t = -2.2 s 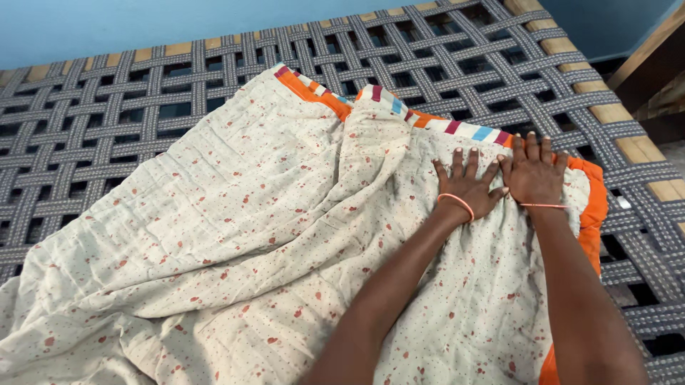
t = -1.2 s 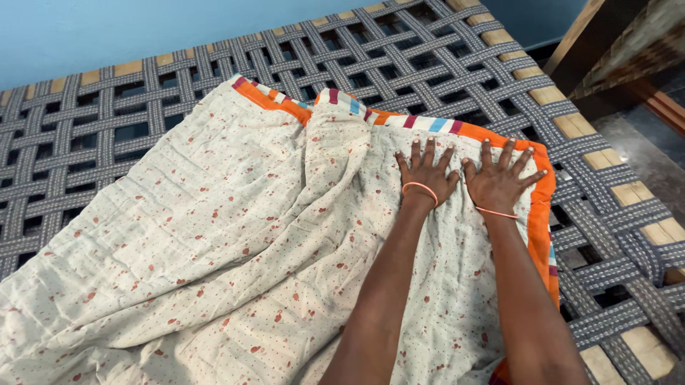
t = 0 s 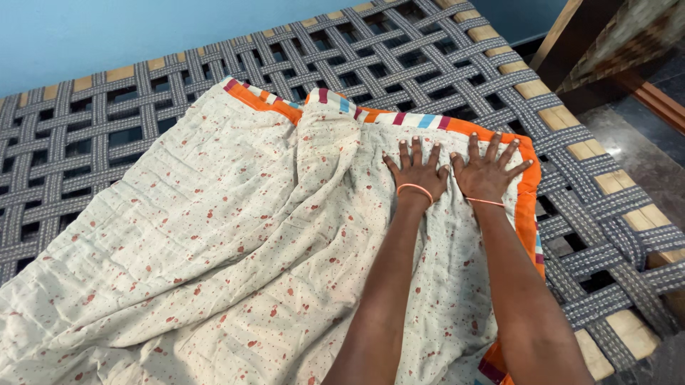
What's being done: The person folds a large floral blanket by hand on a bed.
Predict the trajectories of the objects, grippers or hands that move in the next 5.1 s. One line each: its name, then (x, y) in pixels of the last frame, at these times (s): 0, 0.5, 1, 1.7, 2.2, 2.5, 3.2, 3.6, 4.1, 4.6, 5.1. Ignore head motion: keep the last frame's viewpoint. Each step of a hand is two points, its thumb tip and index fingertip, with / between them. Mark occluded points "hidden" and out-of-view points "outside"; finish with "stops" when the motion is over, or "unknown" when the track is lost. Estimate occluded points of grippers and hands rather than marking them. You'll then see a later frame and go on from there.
cream floral blanket with orange striped border: (285, 255) (280, 257) (288, 269) (282, 285) (279, 293) (283, 288) (278, 287) (277, 279) (275, 250) (275, 256) (273, 246)
left hand: (444, 167)/(436, 144) (447, 172)/(438, 150) (441, 198)/(434, 173) (428, 226)/(421, 199) (433, 236)/(414, 204) (429, 231)/(415, 201) (433, 225)/(420, 195) (429, 212)/(421, 185) (416, 169)/(407, 151) (403, 158)/(399, 152) (391, 131)/(387, 126)
right hand: (455, 155)/(476, 134) (456, 163)/(472, 139) (462, 184)/(471, 162) (454, 218)/(466, 195) (443, 233)/(456, 210) (441, 225)/(454, 201) (492, 221)/(526, 207) (492, 198)/(508, 191) (470, 147)/(476, 137) (466, 136)/(469, 131) (461, 127)/(472, 119)

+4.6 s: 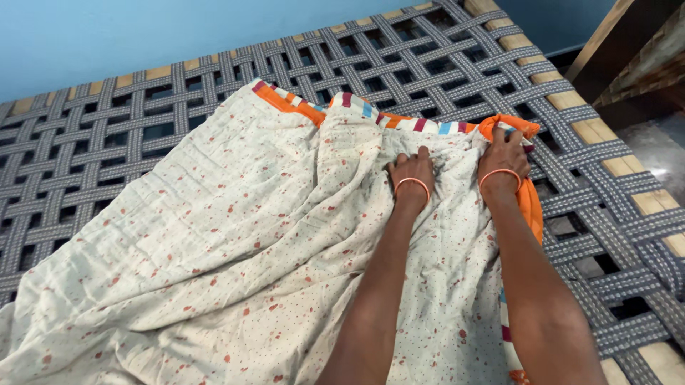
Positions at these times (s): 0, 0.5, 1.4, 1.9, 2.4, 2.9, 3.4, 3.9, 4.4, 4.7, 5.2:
cream floral blanket with orange striped border: (291, 255) (290, 244) (292, 249) (290, 262) (294, 269) (284, 293) (279, 304) (279, 304) (276, 304) (278, 295) (276, 298)
left hand: (427, 163)/(423, 155) (415, 134)/(411, 128) (433, 147)/(420, 116) (431, 175)/(427, 143) (428, 204)/(420, 178) (411, 239)/(402, 212) (419, 272)/(396, 229) (393, 258)/(394, 231) (309, 229)/(298, 208) (303, 231)/(298, 195) (302, 231)/(286, 208)
right hand: (495, 143)/(499, 138) (491, 133)/(503, 125) (473, 136)/(474, 125) (466, 166)/(484, 138) (454, 200)/(470, 175) (442, 236)/(455, 211) (433, 255)/(448, 231) (419, 248)/(441, 227) (375, 237)/(416, 215) (376, 233)/(413, 212) (383, 223)/(414, 204)

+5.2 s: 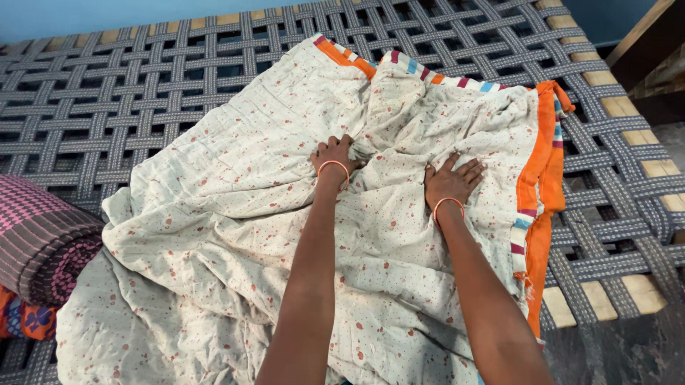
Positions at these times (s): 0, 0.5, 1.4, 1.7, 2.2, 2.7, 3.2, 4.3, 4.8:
cream floral blanket with orange striped border: (330, 220) (326, 219) (330, 205) (335, 199) (333, 191) (333, 193) (333, 189) (338, 187) (341, 188)
left hand: (361, 163)/(349, 143) (354, 153)/(341, 142) (347, 121)/(331, 101) (348, 96)/(323, 87) (328, 90)/(323, 76) (246, 78)/(234, 81) (406, 96)/(392, 78) (452, 82)/(458, 69) (474, 107)/(480, 100)
right hand: (430, 168)/(460, 154) (432, 154)/(456, 143) (429, 134)/(447, 118) (429, 133)/(447, 117) (432, 132)/(448, 118) (430, 131)/(444, 117) (433, 133)/(447, 117) (526, 130)/(544, 139) (542, 116)/(546, 126)

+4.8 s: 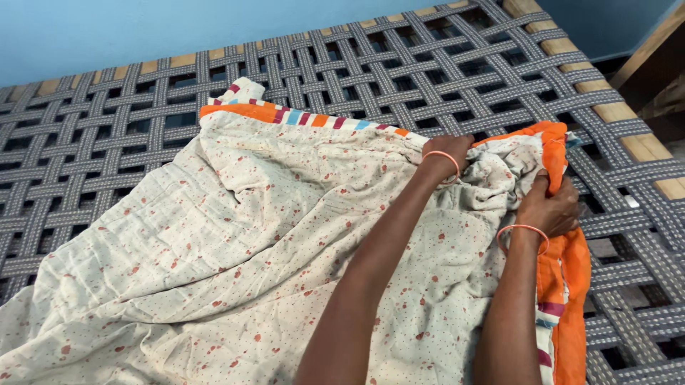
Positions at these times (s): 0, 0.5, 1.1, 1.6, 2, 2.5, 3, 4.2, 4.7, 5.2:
cream floral blanket with orange striped border: (310, 257) (312, 252) (312, 252) (312, 249) (312, 250) (308, 245) (300, 245) (298, 245) (301, 247) (307, 250)
left hand: (461, 155)/(467, 144) (461, 85)/(445, 67) (476, 175)/(476, 143) (368, 144)/(355, 122) (352, 149)/(331, 133) (323, 120)/(320, 114) (474, 121)/(467, 110) (549, 119)/(539, 66) (476, 216)/(473, 193) (488, 208)/(490, 200)
right hand: (542, 170)/(548, 181) (563, 172)/(579, 172) (475, 179)/(486, 166) (479, 179)/(498, 166) (485, 178)/(505, 166) (531, 184)/(574, 174) (468, 185)/(460, 162) (535, 188)/(562, 158) (524, 192)/(544, 189) (551, 190)/(571, 182)

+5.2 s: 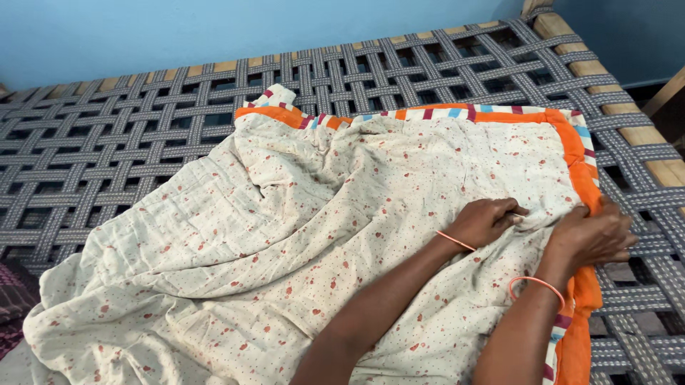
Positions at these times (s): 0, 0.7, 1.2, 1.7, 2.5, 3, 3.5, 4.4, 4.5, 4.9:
left hand: (517, 222)/(520, 215) (417, 182)/(412, 161) (421, 181)/(402, 159) (431, 186)/(405, 160) (425, 192)/(418, 180) (434, 192)/(438, 186) (450, 195)/(450, 177) (406, 213)/(391, 174) (406, 220)/(392, 175) (409, 207)/(397, 175)
right hand: (583, 210)/(605, 202) (416, 186)/(428, 169) (495, 168)/(516, 149) (519, 160)/(539, 152) unknown

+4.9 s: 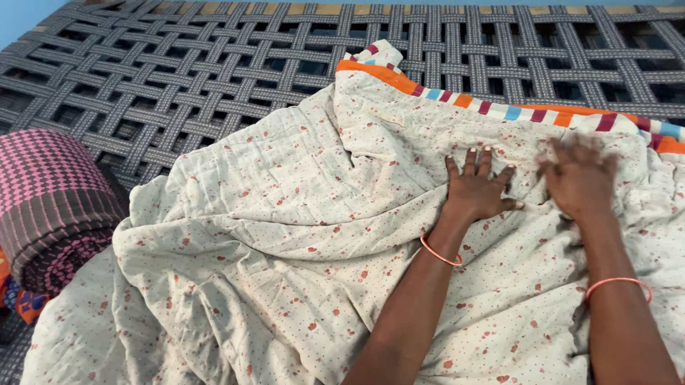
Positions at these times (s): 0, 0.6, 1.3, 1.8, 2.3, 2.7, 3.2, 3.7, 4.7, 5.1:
left hand: (519, 206)/(511, 166) (518, 188)/(504, 165) (507, 181)/(503, 171) (553, 228)/(537, 192) (540, 240)/(534, 223) (529, 237)/(534, 219) (461, 156)/(446, 128) (308, 137)/(287, 119) (297, 138)/(278, 122) (297, 138)/(278, 122)
right hand: (551, 163)/(564, 139) (542, 128)/(567, 108) (564, 124)/(580, 135) unknown

